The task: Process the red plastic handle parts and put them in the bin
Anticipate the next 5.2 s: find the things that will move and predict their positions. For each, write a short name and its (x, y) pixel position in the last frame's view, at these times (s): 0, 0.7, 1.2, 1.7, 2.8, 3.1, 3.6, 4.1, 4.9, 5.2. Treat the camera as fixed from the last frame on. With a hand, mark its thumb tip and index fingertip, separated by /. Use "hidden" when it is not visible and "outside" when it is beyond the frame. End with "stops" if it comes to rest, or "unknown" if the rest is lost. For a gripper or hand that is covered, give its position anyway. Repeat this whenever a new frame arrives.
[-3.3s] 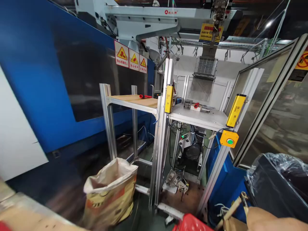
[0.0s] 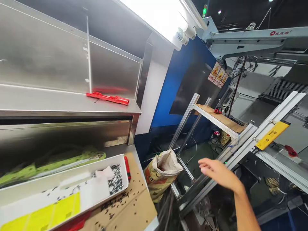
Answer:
red handle with black grip: (218, 111) (218, 111) (207, 119) (186, 135) outside outside outside outside outside outside
right hand: (203, 168)/(198, 164) (214, 111)/(218, 110) (212, 109)/(215, 109) (197, 140)/(195, 134) outside outside outside outside outside outside

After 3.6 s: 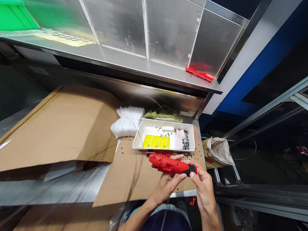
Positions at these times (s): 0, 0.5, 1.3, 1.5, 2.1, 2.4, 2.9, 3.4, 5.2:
red handle with black grip: (172, 166) (175, 177) (156, 155) (131, 152) (138, 156) (137, 168) (146, 174) (149, 168) (141, 169)
left hand: (185, 174)/(186, 160) (187, 179)/(190, 167) (154, 158)/(153, 150) (135, 149)/(140, 148) (138, 155)/(145, 150) (148, 173)/(151, 160) (155, 180)/(159, 162) (156, 172)/(160, 156) unknown
right hand: (190, 172)/(186, 168) (189, 172)/(185, 166) (182, 164)/(184, 166) (173, 163)/(172, 162) (153, 176)/(152, 167) (166, 174)/(159, 166) (167, 177)/(165, 170) (180, 168)/(173, 169) (153, 165)/(143, 159)

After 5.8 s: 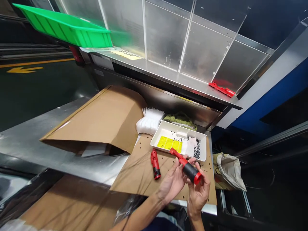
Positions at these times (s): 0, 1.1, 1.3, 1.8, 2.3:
red handle with black grip: (187, 166) (179, 165) (180, 165) (180, 165) (180, 169)
left hand: (178, 159)/(186, 159) (180, 166)/(191, 152) (182, 166)/(192, 152) (185, 167)/(192, 153) (187, 177)/(194, 154)
right hand: (189, 179)/(199, 172) (190, 183)/(187, 176) (191, 183)/(188, 178) (191, 180)/(187, 176) (192, 178)/(186, 174)

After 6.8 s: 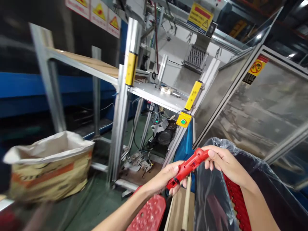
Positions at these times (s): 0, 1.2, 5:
plain red plastic handle shell: (188, 168) (180, 179) hidden
left hand: (179, 166)/(191, 169) (174, 171)/(190, 186) unknown
right hand: (207, 151)/(197, 154) (198, 155)/(204, 171) outside

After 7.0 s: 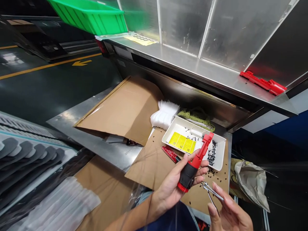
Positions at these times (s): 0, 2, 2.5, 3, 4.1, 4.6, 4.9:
red handle with black grip: (196, 162) (202, 169) (201, 169) (203, 171) stops
small metal clippers: (212, 194) (204, 198) (205, 198) (213, 204) (207, 196) (207, 198) (207, 200)
left hand: (189, 154)/(202, 154) (201, 164)/(205, 157) (201, 163)/(205, 157) (202, 164)/(206, 158) (202, 162)/(204, 156) (201, 163)/(203, 157) (204, 165)/(204, 158)
right hand: (209, 205)/(219, 200) (208, 213)/(217, 215) (204, 210)/(217, 206) (212, 215)/(222, 217) (207, 207)/(216, 209) (208, 209)/(218, 207) (208, 208)/(216, 208)

